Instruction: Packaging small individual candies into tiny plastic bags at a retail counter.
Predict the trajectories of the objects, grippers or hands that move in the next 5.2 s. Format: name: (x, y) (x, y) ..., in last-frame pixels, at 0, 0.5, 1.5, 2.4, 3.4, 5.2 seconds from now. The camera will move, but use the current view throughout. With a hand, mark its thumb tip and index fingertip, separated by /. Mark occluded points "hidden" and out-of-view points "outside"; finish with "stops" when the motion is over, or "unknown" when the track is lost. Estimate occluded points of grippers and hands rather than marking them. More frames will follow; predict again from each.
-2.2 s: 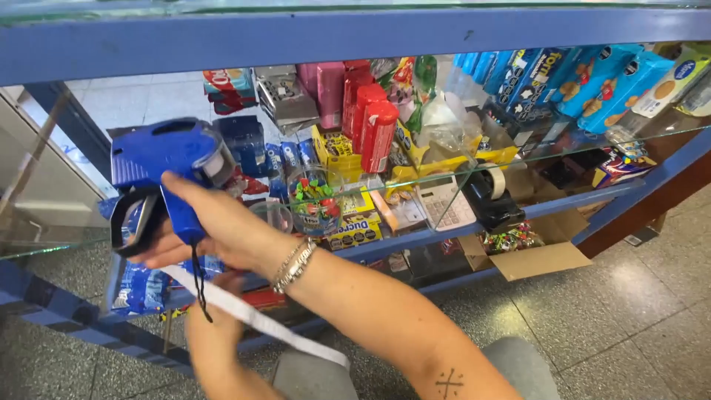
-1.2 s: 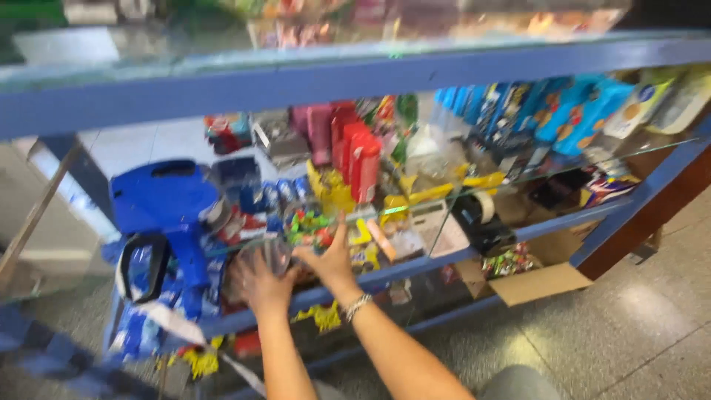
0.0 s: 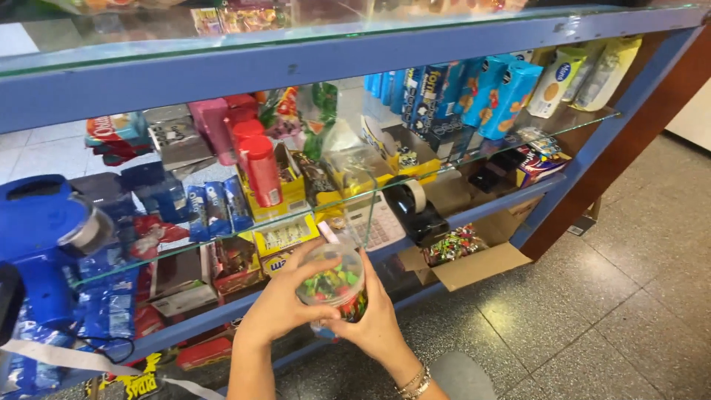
clear round jar of colorful candies: (337, 296) (397, 285) (382, 334) (389, 304) (386, 310) hidden
clear round jar lid: (330, 274) (376, 257) (406, 322) (369, 284) (388, 303) hidden
left hand: (341, 310)/(343, 261) (372, 282)/(365, 240) (390, 381)/(408, 311) (346, 293)/(337, 253) (406, 350)/(388, 265) unknown
right hand: (324, 313)/(363, 246) (419, 293)/(426, 250) (393, 288)/(354, 299) (423, 311)/(411, 275) (415, 289)/(373, 281) (346, 332)/(340, 320)

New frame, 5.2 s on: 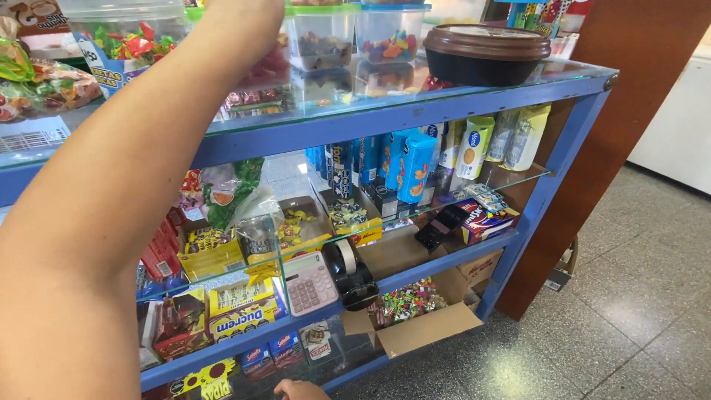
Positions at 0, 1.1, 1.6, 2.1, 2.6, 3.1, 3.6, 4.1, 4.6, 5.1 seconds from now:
clear round jar of colorful candies: hidden (233, 52) (251, 46) (228, 57) (228, 57) hidden hidden hidden hidden hidden
clear round jar lid: hidden (219, 0) (244, 6) (227, 1) hidden hidden hidden hidden hidden hidden
clear square tub of red and white candies: (258, 61) (258, 61) (258, 61) (363, 73) (350, 365) (321, 384) outside outside outside outside
green square lid: (278, 11) (278, 11) (278, 11) (365, 15) (340, 337) (315, 364) (260, 372) (257, 398) (251, 397) (242, 393)

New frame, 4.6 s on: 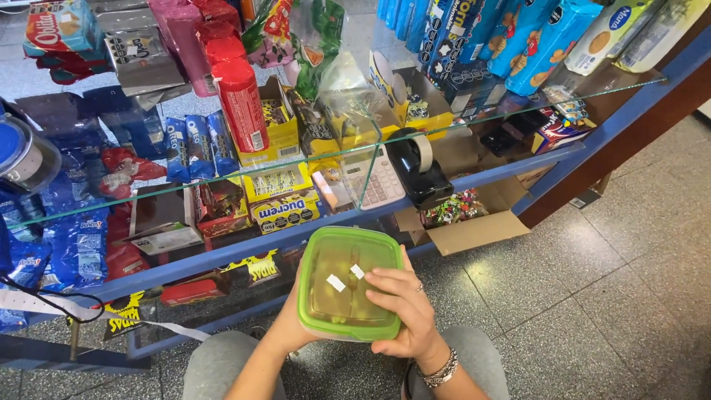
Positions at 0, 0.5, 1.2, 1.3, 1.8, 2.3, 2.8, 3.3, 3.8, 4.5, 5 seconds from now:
clear square tub of red and white candies: (348, 303) (341, 298) (347, 274) (318, 251) (201, 226) (190, 218) (251, 207) (279, 189) (288, 189) (295, 188) (290, 185)
green square lid: (351, 281) (343, 277) (423, 215) (414, 219) (293, 225) (181, 280) (181, 220) (207, 216) stops
left hand: (352, 333)/(334, 252) (349, 323)/(322, 245) (355, 322)/(322, 234) (336, 298)/(295, 221) (244, 253)/(150, 232) (238, 238)/(138, 226) (281, 234)/(184, 197) (306, 211)/(236, 182) (309, 217)/(247, 179) (309, 220)/(255, 184) (309, 228)/(261, 192)
right hand: (373, 352)/(368, 295) (370, 347)/(361, 292) (453, 251)/(436, 248) (449, 250)/(432, 249) (334, 237)/(321, 229) (241, 253)/(238, 220) (267, 249)/(264, 218) (321, 191)/(319, 188) (302, 195)/(307, 191) (333, 242)/(335, 233) unknown

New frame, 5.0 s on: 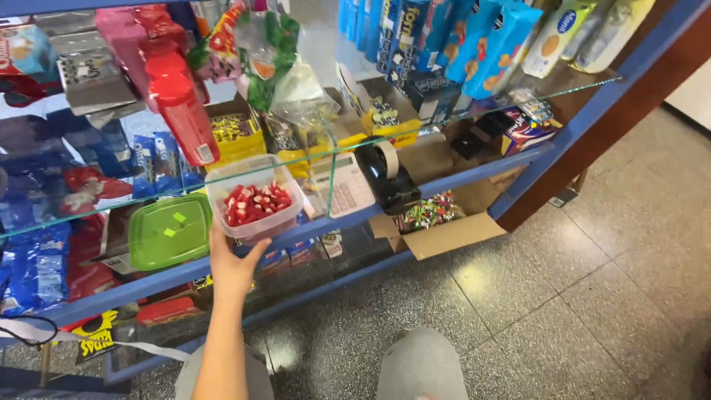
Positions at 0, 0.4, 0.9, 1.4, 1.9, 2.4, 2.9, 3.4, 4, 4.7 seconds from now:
tiny clear plastic bag: hidden hidden hidden hidden hidden hidden (330, 266) (318, 271) (318, 283) (327, 272)
left hand: (272, 243)/(222, 209) (270, 240)/(219, 206) (295, 249)/(293, 240) (298, 100)/(295, 94) (298, 91)/(293, 92) (303, 108)/(312, 102) (312, 250)/(317, 245) (302, 270)/(306, 266) (291, 275)/(299, 269) (315, 272)/(311, 278)

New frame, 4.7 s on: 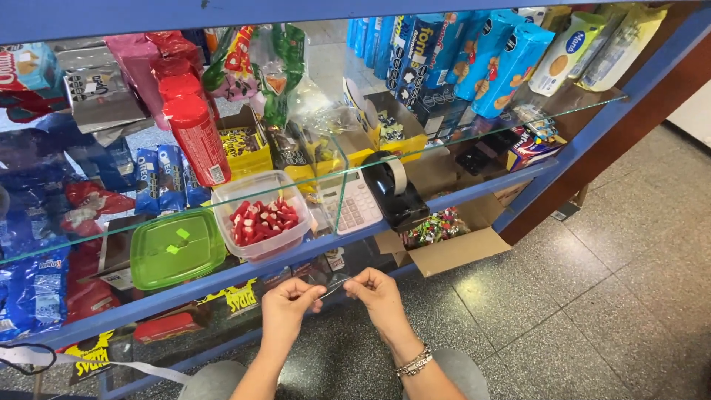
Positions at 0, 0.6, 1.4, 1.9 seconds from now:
left hand: (323, 288)/(319, 294) (323, 290)/(318, 300) (322, 283)/(328, 279) (317, 286)/(324, 283)

